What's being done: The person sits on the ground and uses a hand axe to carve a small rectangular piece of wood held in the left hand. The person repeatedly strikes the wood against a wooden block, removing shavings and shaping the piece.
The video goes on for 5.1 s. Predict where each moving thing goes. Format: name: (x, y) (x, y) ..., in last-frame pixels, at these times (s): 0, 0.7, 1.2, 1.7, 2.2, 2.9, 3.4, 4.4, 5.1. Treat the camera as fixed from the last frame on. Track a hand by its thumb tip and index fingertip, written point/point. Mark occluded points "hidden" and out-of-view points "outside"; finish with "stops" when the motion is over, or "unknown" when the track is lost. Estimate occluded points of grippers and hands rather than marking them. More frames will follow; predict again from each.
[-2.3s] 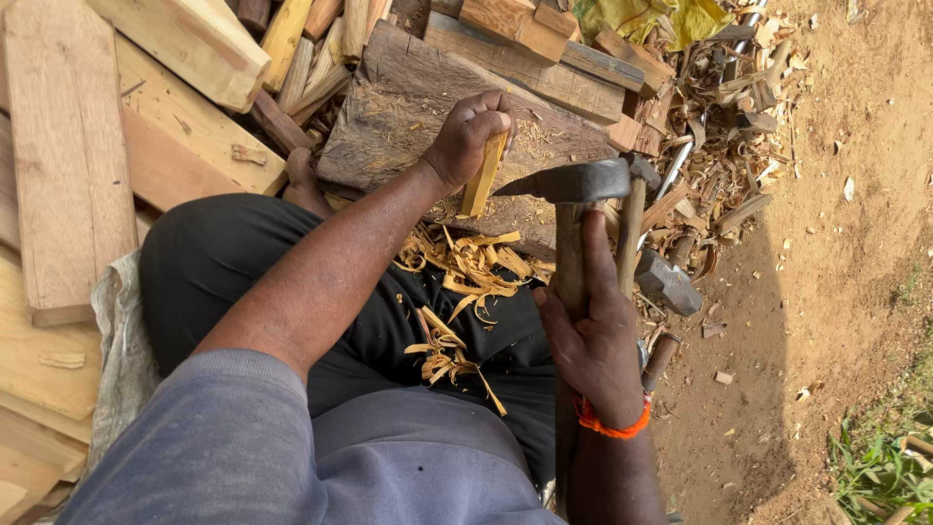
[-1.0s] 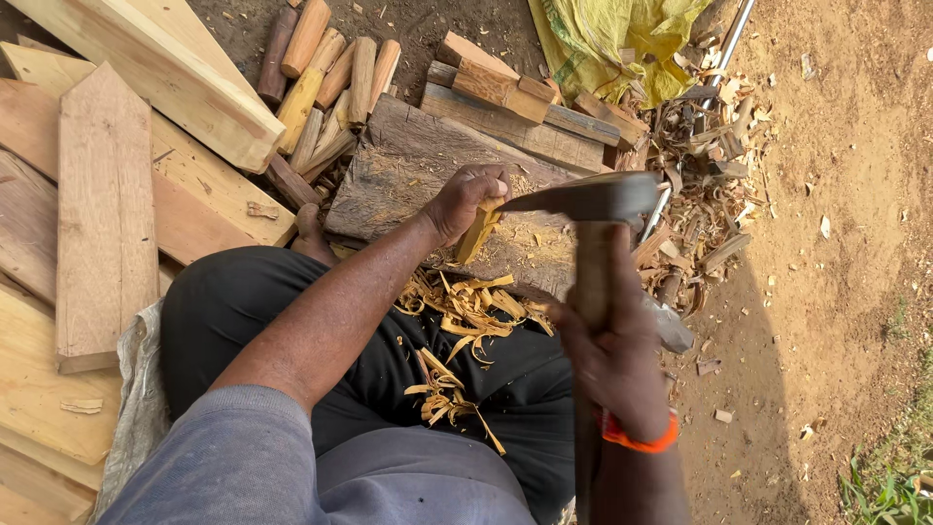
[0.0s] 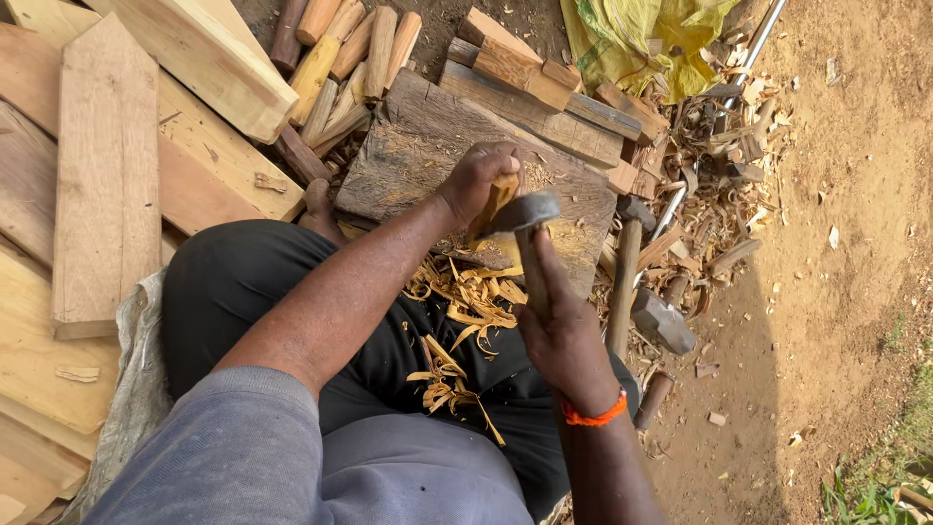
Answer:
hand axe (adze) with wooden handle: (534, 262) (633, 278) (620, 286) (552, 275) (640, 286) (604, 264) (570, 254) (537, 262) (622, 282)
small yellowish piece of wood: (494, 204) (490, 204) (491, 202) (490, 205) (494, 219) (489, 219) (492, 225) (501, 208) (496, 210)
left hand: (512, 162)/(514, 178) (511, 162)/(509, 178) (509, 155)/(511, 171) (507, 138)/(511, 161) (521, 183)/(518, 190) (524, 179)/(520, 184) (526, 179)/(524, 184) (529, 176)/(527, 184) (521, 169)/(522, 175)
right hand: (521, 310)/(547, 224) (594, 326)/(674, 248) (581, 329)/(655, 254) (532, 320)/(572, 252) (595, 336)/(674, 263) (590, 314)/(678, 228) (546, 303)/(580, 209) (525, 307)/(553, 222) (584, 331)/(661, 260)

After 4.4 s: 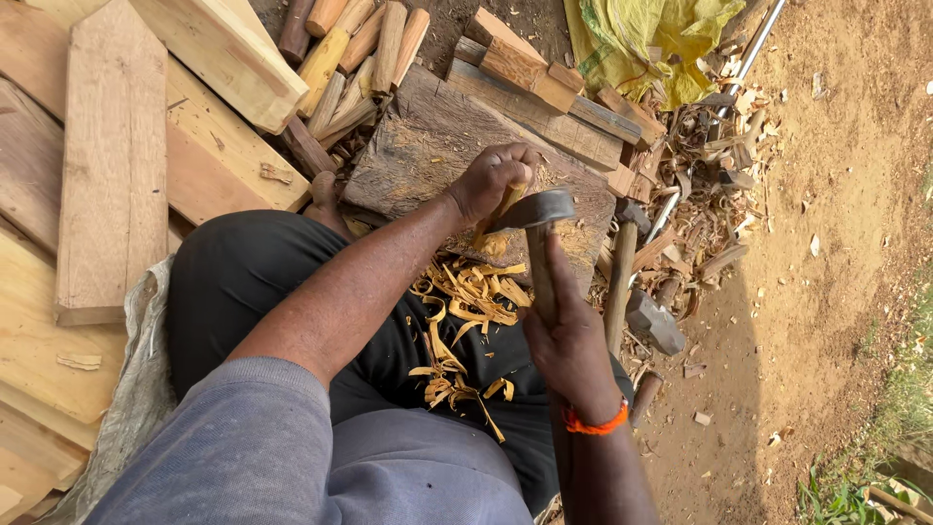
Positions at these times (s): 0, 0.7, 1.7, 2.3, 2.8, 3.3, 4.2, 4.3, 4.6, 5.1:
hand axe (adze) with wooden handle: (541, 265) (626, 287) (555, 270) (607, 290) (598, 272) (550, 277) (519, 274) (560, 275) (507, 264) (530, 272)
small yellowish piece of wood: (501, 209) (496, 211) (494, 211) (485, 216) (489, 211) (494, 219) (486, 211) (487, 202) (486, 201) (487, 194)
left hand: (530, 178)/(527, 185) (523, 170)/(523, 176) (527, 159)/(524, 175) (520, 175)/(518, 187) (520, 169)/(516, 181) (520, 166)/(518, 178) (514, 156)/(510, 169) (511, 156)/(509, 168) (511, 150)/(509, 165) (502, 112)/(510, 154)
right hand: (527, 310)/(559, 226) (586, 335)/(665, 265) (537, 320)/(578, 244) (573, 327)/(647, 249) (561, 322)/(626, 245) (530, 320)/(573, 246) (506, 316)/(536, 240) (537, 325)/(581, 255) (507, 317)/(537, 241) (513, 322)/(549, 253)

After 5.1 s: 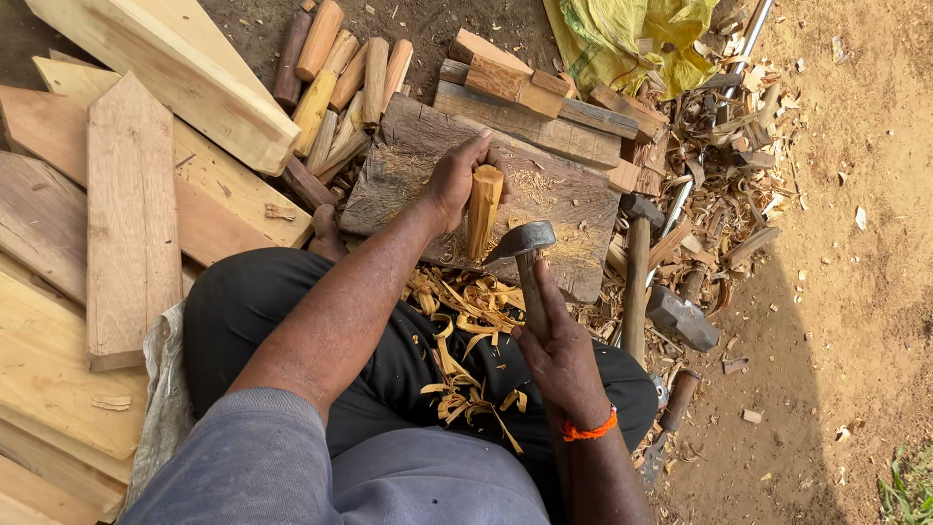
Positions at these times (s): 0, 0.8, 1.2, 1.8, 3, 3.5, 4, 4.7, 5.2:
hand axe (adze) with wooden handle: (529, 283) (537, 273) (543, 271) (517, 279) (547, 286) (594, 287) (565, 292) (545, 282) (544, 283)
left hand: (487, 133)/(501, 172) (500, 146)/(500, 180) (502, 157)/(499, 190) (499, 152)/(496, 184) (486, 130)/(500, 174) (505, 155)/(500, 184) (505, 160)/(497, 186) (500, 154)/(493, 178) (483, 124)/(501, 177)
right hand: (518, 334)/(545, 262) (532, 328)/(551, 246) (535, 316)/(578, 233) (512, 319)/(534, 241) (525, 331)/(562, 261) (557, 320)/(609, 238) (534, 327)/(578, 246) (528, 330)/(558, 257) (526, 330)/(562, 262)

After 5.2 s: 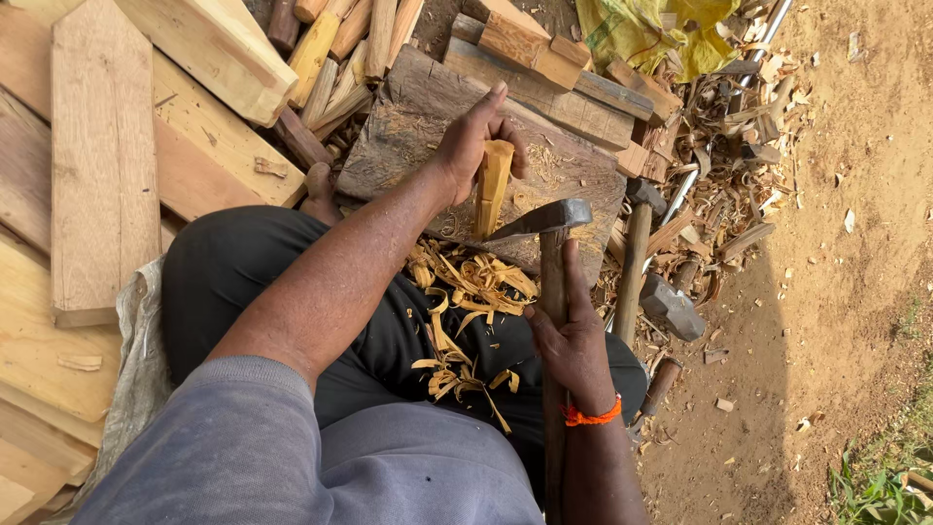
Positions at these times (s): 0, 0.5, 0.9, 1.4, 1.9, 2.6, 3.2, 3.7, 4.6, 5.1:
hand axe (adze) with wooden handle: (553, 267) (648, 292) (587, 269) (565, 263) (574, 281) (601, 287) (602, 288) (599, 277) (589, 272) (572, 259)
small yellowish piece of wood: (493, 187) (487, 202) (483, 199) (477, 191) (486, 200) (534, 77) (519, 184) (506, 183) (495, 210) (496, 212)
left hand: (503, 91)/(516, 150) (512, 111)/(504, 161) (513, 112)/(504, 157) (495, 101)/(491, 145) (505, 104)/(506, 147) (526, 102)/(532, 93) (545, 187)/(536, 155) (539, 153)/(529, 156) (530, 165)/(527, 181) (524, 160)/(517, 184)
right hand: (530, 314)/(573, 246) (596, 334)/(688, 256) (559, 321)/(618, 242) (543, 325)/(589, 251) (548, 323)/(593, 257) (572, 321)/(624, 257) (571, 314)/(621, 247) (562, 315)/(620, 253) (558, 308)/(610, 233) (545, 303)/(593, 230)

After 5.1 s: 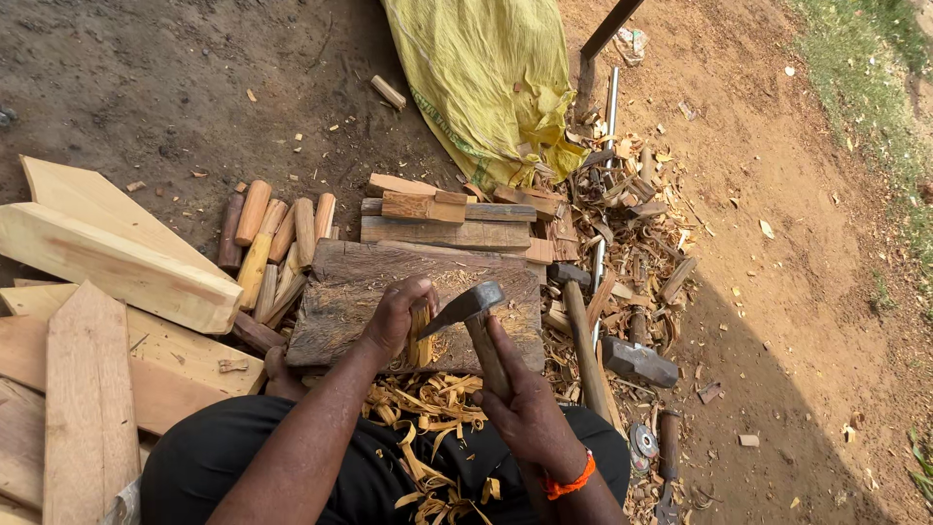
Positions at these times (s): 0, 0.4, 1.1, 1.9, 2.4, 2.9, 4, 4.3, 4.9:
hand axe (adze) with wooden handle: (487, 350) (473, 349) (535, 345) (463, 360) (470, 338) (507, 358) (522, 341) (456, 350) (463, 358)
left hand: (425, 283)/(430, 303) (423, 290)/(424, 305) (421, 287)/(427, 300) (414, 267)/(421, 283) (415, 269)/(421, 280) (424, 264)/(425, 291) (430, 284)/(424, 298) stops
right hand: (480, 398)/(494, 320) (475, 404)/(480, 324) (511, 395)/(547, 314) (470, 409)/(466, 329) (472, 389)/(478, 307) (494, 400)/(511, 318) (506, 395)/(537, 302) (462, 392)/(451, 310) (466, 401)/(462, 321)

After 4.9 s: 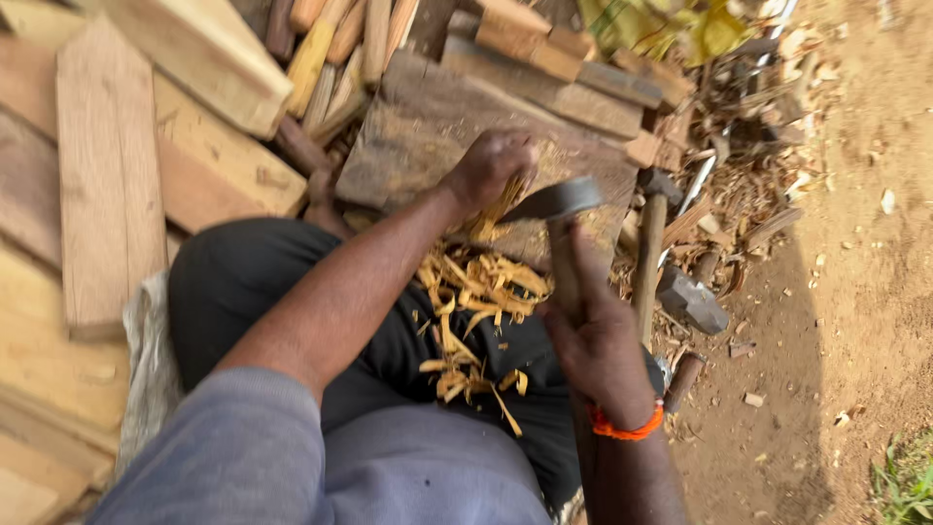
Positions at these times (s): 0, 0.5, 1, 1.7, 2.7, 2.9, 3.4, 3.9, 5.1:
hand axe (adze) with wooden handle: (564, 258) (569, 246) (563, 266) (634, 258) (549, 256) (554, 250) (536, 256) (544, 257) (587, 288)
left hand: (531, 164)/(517, 174) (524, 134)/(516, 153) (535, 120)/(522, 152) (541, 150)/(522, 174) (533, 141)/(521, 170) (532, 140)/(520, 169) (536, 139)/(526, 166) (538, 139)/(528, 164) (519, 118)/(517, 151)
right hand: (546, 303)/(584, 218) (553, 306)/(593, 222) (543, 307)/(578, 237) (588, 297)/(665, 210) (534, 301)/(566, 220) (536, 292)/(571, 217) (528, 303)/(549, 220) (532, 297)/(563, 212) (558, 315)/(609, 238)

